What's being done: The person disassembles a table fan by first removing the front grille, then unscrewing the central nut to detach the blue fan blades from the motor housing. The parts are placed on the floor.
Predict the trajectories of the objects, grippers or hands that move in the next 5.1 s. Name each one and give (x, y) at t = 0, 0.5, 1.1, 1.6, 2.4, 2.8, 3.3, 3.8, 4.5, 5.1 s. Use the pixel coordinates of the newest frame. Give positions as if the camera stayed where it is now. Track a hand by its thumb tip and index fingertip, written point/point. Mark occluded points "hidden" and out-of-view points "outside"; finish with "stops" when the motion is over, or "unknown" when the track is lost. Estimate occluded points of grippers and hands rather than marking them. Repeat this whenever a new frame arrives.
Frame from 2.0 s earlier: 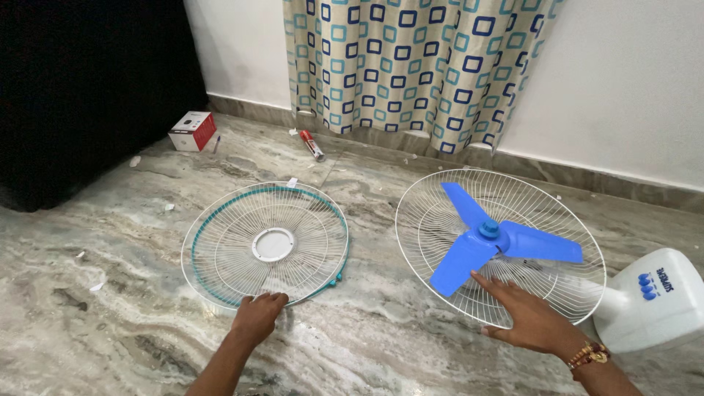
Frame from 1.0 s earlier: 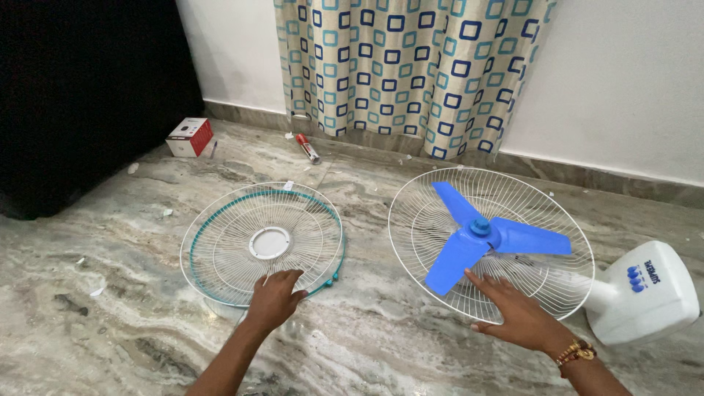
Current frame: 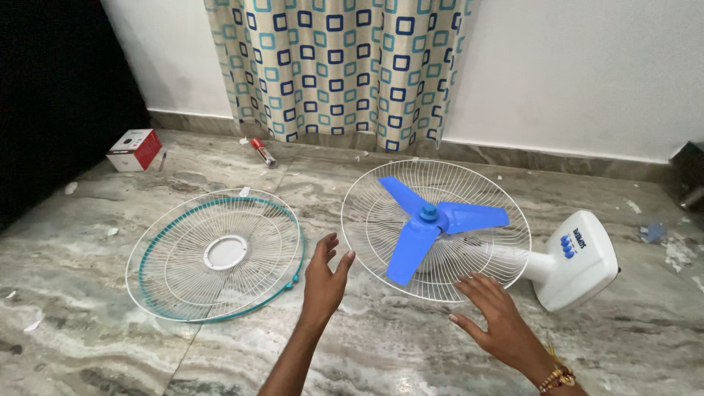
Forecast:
left hand: (352, 253)/(335, 235) (369, 250)/(342, 232) (376, 264)/(343, 248) (371, 280)/(347, 253) (369, 281)/(348, 260) (369, 286)/(349, 264) (369, 287)/(347, 268) (378, 274)/(349, 264) (378, 266)/(349, 237) (385, 274)/(362, 247)
right hand: (453, 319)/(456, 283) (485, 308)/(495, 277) (503, 288)/(521, 266) (500, 288)/(513, 271) (497, 290)/(490, 290) (490, 295)/(487, 285) (495, 296)/(502, 283) (527, 303)/(527, 291) (556, 320)/(558, 313) (543, 356)/(557, 359)

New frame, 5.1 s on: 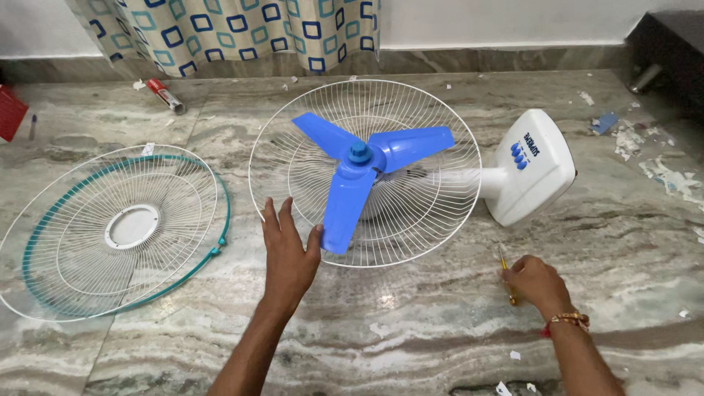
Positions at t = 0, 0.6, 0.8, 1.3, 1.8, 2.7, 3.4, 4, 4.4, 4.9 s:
yellow screwdriver: (507, 277) (507, 229) (530, 231) (467, 261) (471, 261) (467, 264) (533, 243) (523, 295) (527, 300) (527, 300)
left hand: (319, 227)/(288, 200) (318, 232)/(299, 200) (317, 234)/(300, 201) (316, 237)/(311, 211) (322, 233)/(303, 211) (333, 241)/(322, 243) (334, 241)/(321, 244) (337, 241)/(323, 237) (334, 234)/(320, 218) (316, 216)/(281, 188)
right hand: (502, 273)/(515, 273) (501, 242)/(503, 236) (510, 228)/(509, 228) (468, 255)/(446, 215) (452, 246)/(448, 218) (445, 250)/(446, 221) (518, 250)/(533, 242) (520, 289)/(526, 288) (515, 244)/(527, 236) (492, 230)/(513, 201)

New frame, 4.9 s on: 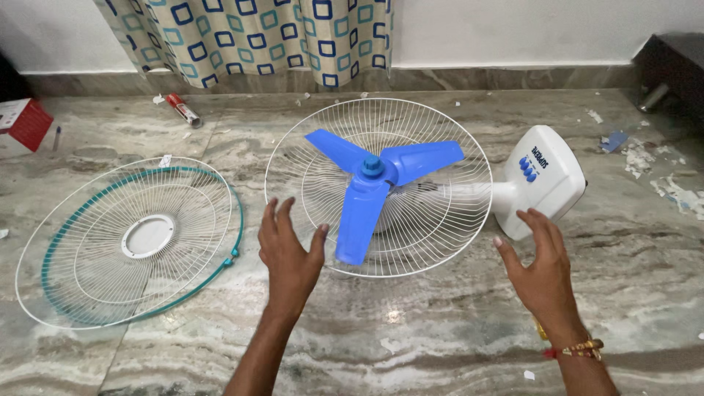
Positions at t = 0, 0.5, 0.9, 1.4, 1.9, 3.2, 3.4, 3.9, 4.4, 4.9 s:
white table fan with blue blades: (412, 187) (410, 187) (412, 196) (417, 211) (422, 215) (425, 219) (424, 219) (416, 211) (420, 210) (422, 216)
yellow screwdriver: (540, 328) (540, 328) (540, 328) (540, 328) (530, 292) (502, 331) stops
left hand: (325, 228)/(291, 201) (291, 223)/(261, 196) (283, 234)/(256, 204) (282, 251)/(260, 216) (295, 236)/(267, 221) (299, 253)/(271, 225) (301, 251)/(273, 227) (292, 227)/(247, 208) (354, 210)/(330, 167) (389, 221)/(379, 184)
right hand: (499, 243)/(519, 215) (539, 191)/(568, 176) (542, 210)/(565, 202) (555, 232)/(583, 227) (512, 295)/(529, 304) (528, 256)/(537, 255) (517, 224)/(538, 207) (468, 231)/(493, 202) (474, 230)/(499, 200) (485, 218)/(505, 198)

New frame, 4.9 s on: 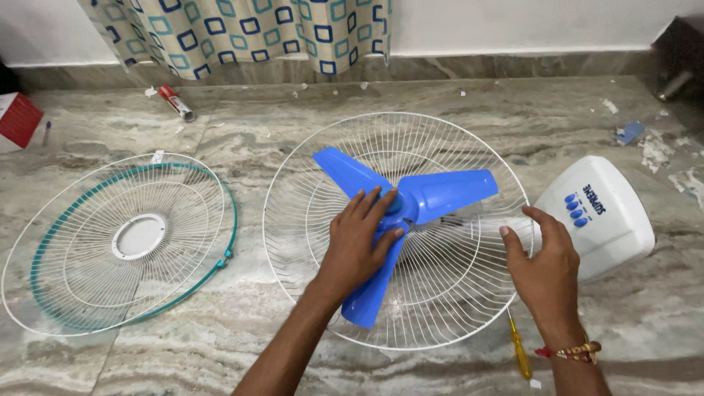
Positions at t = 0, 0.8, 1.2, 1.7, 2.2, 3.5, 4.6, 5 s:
teal-blue blade nut: (392, 204) (402, 213) (403, 226) (399, 236) (393, 248) (377, 250) (369, 250) (376, 254)
left hand: (402, 233)/(391, 191) (393, 225)/(393, 201) (397, 247)/(395, 199) (393, 249)/(391, 210) (384, 260)/(386, 219) (385, 252)/(383, 231) (385, 254)/(386, 235) (387, 252)/(382, 227)
right hand: (505, 230)/(528, 209) (512, 247)/(537, 223) (522, 261)/(535, 229) (508, 261)/(529, 234) (497, 264)/(520, 247) (475, 274)/(501, 234) (477, 278)/(495, 242) (474, 274)/(493, 239)

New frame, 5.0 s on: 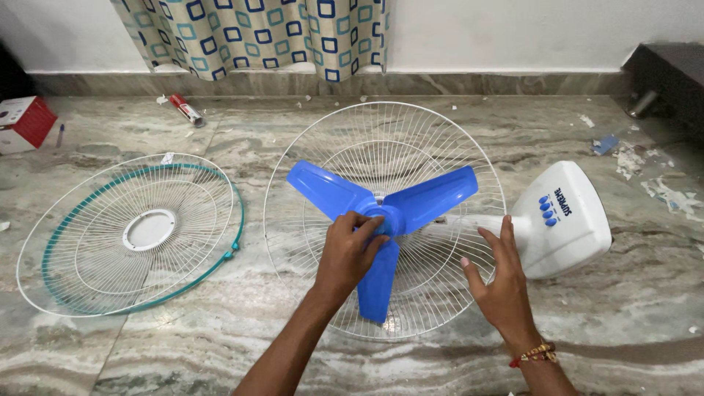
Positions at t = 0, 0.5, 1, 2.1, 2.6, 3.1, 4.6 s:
left hand: (386, 240)/(381, 217) (380, 240)/(366, 214) (384, 236)/(378, 217) (384, 236)/(375, 216) (376, 238)/(374, 209) (381, 239)/(374, 217) (384, 227)/(362, 212)
right hand: (464, 261)/(480, 229) (475, 252)/(488, 230) (491, 251)/(512, 217) (491, 258)/(512, 227) (468, 258)/(489, 220) stops

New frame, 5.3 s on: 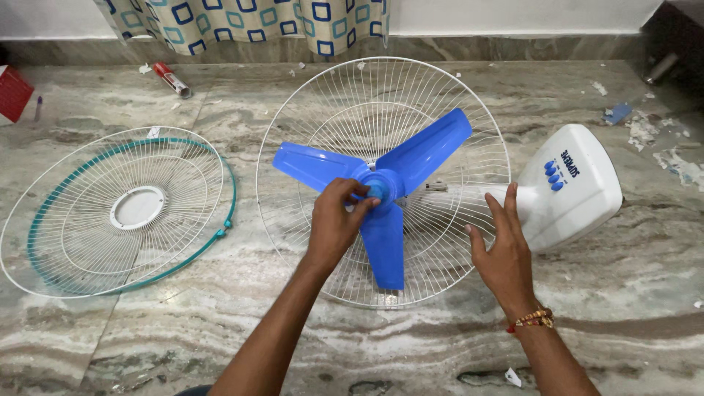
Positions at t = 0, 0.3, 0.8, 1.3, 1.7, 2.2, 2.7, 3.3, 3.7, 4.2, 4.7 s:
left hand: (377, 203)/(365, 194) (361, 207)/(379, 186) (369, 190)/(358, 182) (376, 197)/(369, 192) (367, 189)/(363, 188) (369, 189)/(365, 191) (376, 202)/(377, 187) (385, 193)/(361, 184) (385, 199)/(371, 191) (376, 209)/(391, 185) (386, 202)/(372, 185)
right hand: (469, 227)/(488, 195) (470, 228)/(488, 195) (469, 226)/(489, 196) (471, 225)/(488, 193) (470, 225)/(488, 195) (470, 227)/(487, 196) (470, 226)/(487, 196) (471, 227)/(488, 196) (472, 226)/(488, 196) (471, 227)/(489, 197) (413, 240)/(416, 187)

